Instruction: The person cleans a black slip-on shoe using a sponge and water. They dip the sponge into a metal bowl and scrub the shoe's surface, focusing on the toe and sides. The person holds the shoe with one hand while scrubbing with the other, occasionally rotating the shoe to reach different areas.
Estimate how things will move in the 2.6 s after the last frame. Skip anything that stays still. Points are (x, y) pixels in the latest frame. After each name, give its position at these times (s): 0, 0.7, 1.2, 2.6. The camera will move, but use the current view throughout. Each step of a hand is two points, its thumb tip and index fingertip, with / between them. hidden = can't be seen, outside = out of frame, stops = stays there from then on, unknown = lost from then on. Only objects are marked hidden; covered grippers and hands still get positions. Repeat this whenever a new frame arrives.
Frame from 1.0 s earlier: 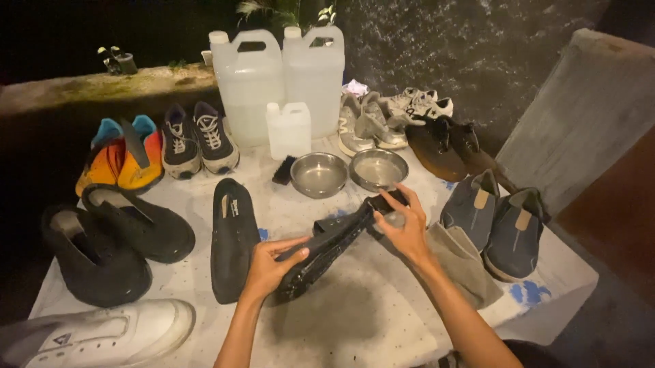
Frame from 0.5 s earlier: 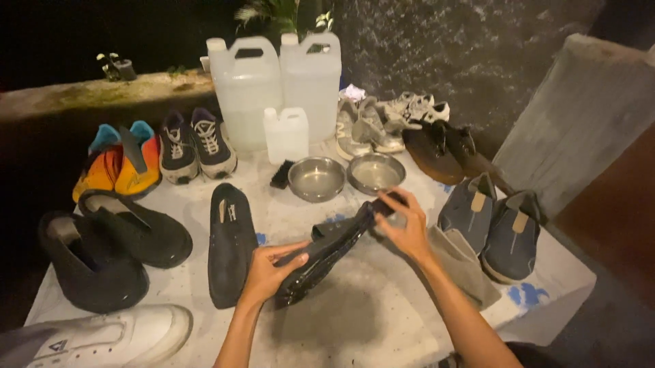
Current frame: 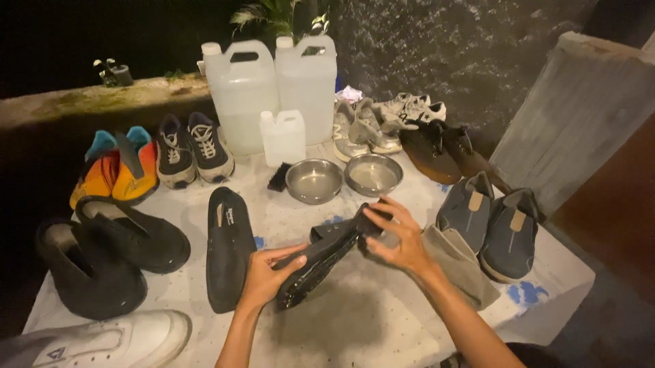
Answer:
small black sponge: (372, 223) (383, 204) (385, 202) (390, 201)
right hand: (366, 238)/(366, 212) (378, 212)/(380, 194) (384, 206)/(376, 196) (397, 206)/(379, 196)

